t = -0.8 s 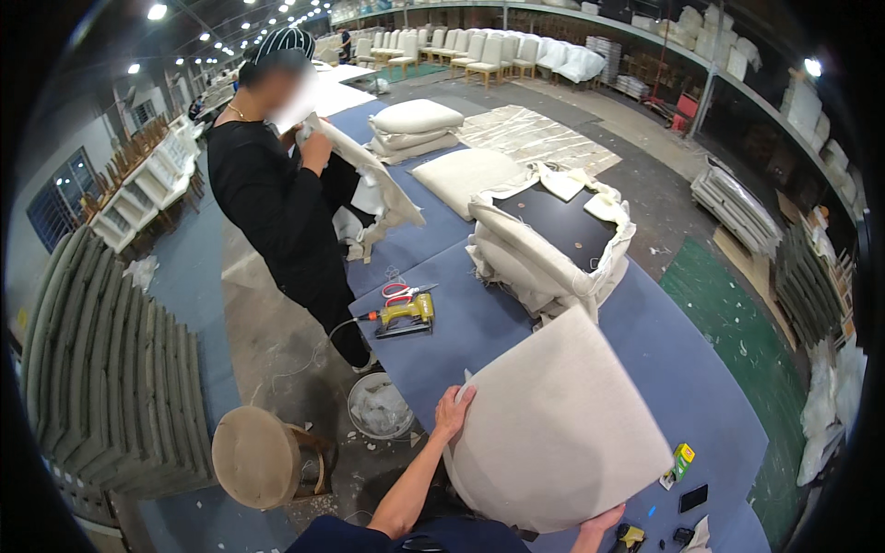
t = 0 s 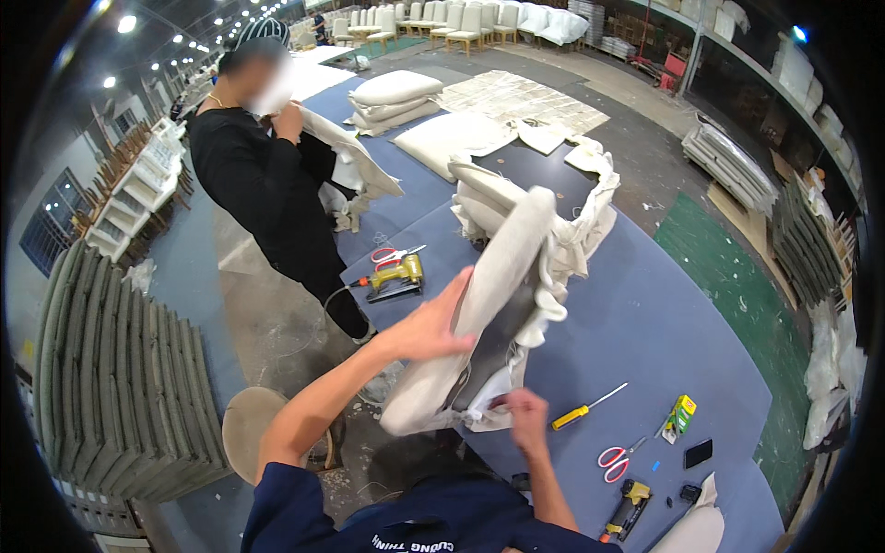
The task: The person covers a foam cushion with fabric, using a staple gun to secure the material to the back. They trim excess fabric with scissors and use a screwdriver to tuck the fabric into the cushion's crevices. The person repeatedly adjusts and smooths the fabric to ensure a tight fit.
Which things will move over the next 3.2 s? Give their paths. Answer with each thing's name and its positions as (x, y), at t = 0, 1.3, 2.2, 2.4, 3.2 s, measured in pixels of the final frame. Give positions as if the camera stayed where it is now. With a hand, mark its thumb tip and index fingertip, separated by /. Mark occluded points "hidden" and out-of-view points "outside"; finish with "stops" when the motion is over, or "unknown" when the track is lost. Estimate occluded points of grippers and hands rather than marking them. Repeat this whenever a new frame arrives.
beige fabric-covered seat cushion: (480, 311) (559, 328) (588, 341) (593, 340) (535, 315)
left hand: (469, 338)/(466, 264) (490, 366)/(513, 332) (552, 422)/(550, 398) (560, 425)/(559, 399) (528, 381)/(512, 356)
right hand: (510, 392)/(502, 407) (548, 380)/(533, 391) (555, 415)/(571, 418) (563, 412)/(564, 416) (615, 438)/(633, 422)

